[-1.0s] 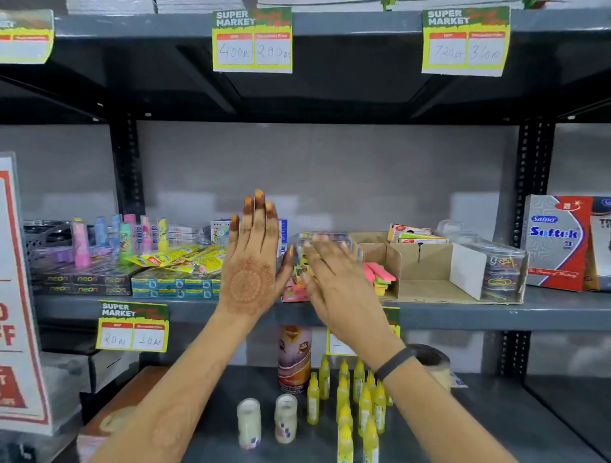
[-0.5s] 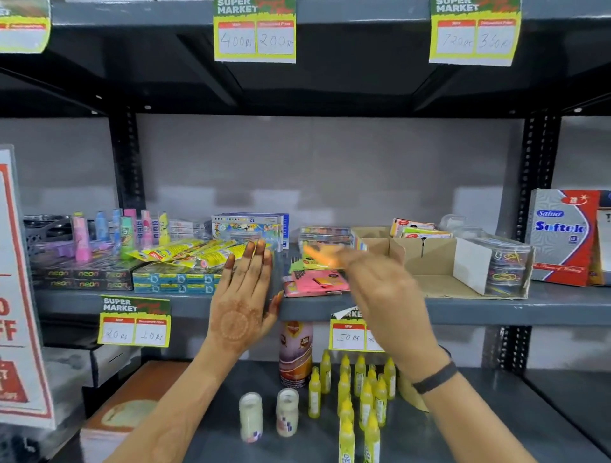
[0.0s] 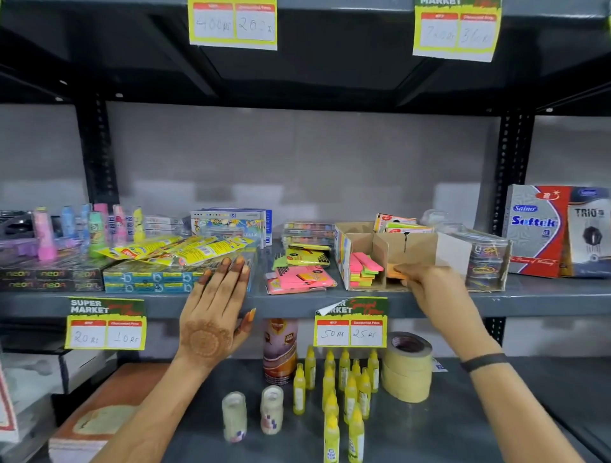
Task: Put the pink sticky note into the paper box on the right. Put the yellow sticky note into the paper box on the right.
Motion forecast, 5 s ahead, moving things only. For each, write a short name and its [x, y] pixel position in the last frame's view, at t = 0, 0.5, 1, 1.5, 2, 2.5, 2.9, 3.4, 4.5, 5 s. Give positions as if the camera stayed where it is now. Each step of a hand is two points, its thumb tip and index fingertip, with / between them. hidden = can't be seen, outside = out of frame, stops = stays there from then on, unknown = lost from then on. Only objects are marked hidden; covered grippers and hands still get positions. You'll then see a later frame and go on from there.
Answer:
pink sticky note pack: [305, 278] [286, 282] [329, 242] [398, 270] [398, 279] stops
pink sticky note pack with white label: [277, 285] [277, 285] [277, 285] [277, 285] [282, 284] [368, 230] [400, 270] [384, 275] stops
yellow sticky note pack: [308, 254] [308, 254] [308, 254] [308, 254] [308, 254] [308, 254] [308, 254] hidden [325, 186] [402, 262]
right hand: [411, 279]/[397, 269] [296, 286]/[288, 266] [359, 251]/[348, 242] [421, 294]/[404, 271] [295, 313]/[290, 287] [415, 250]/[407, 237] [441, 297]/[414, 270] [275, 238]/[279, 222] [345, 199]/[339, 185] [412, 270]/[394, 259]

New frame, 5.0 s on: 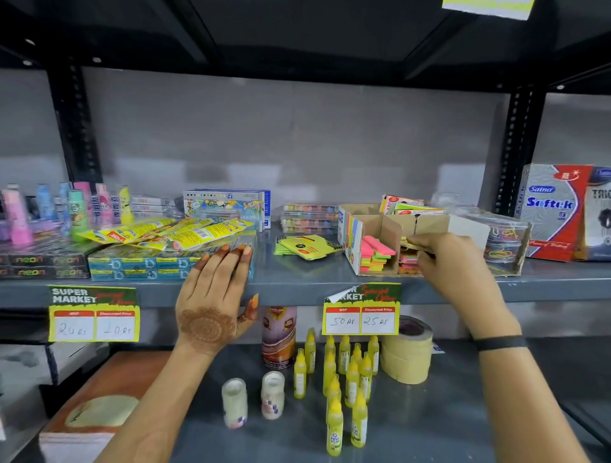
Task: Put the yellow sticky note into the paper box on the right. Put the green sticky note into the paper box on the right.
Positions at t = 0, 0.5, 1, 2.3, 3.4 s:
yellow sticky note pack: [416, 245] [429, 250] [429, 250] [429, 250] hidden
yellow sticky note pack: [309, 246] [290, 243] [292, 221] [424, 243] hidden
green sticky note pack: [285, 249] [285, 249] [285, 249] [279, 248] [421, 237]
right hand: [427, 254]/[407, 242] [311, 257]/[294, 246] [315, 223]/[307, 219] [274, 252]/[288, 259] [413, 254]/[411, 237]

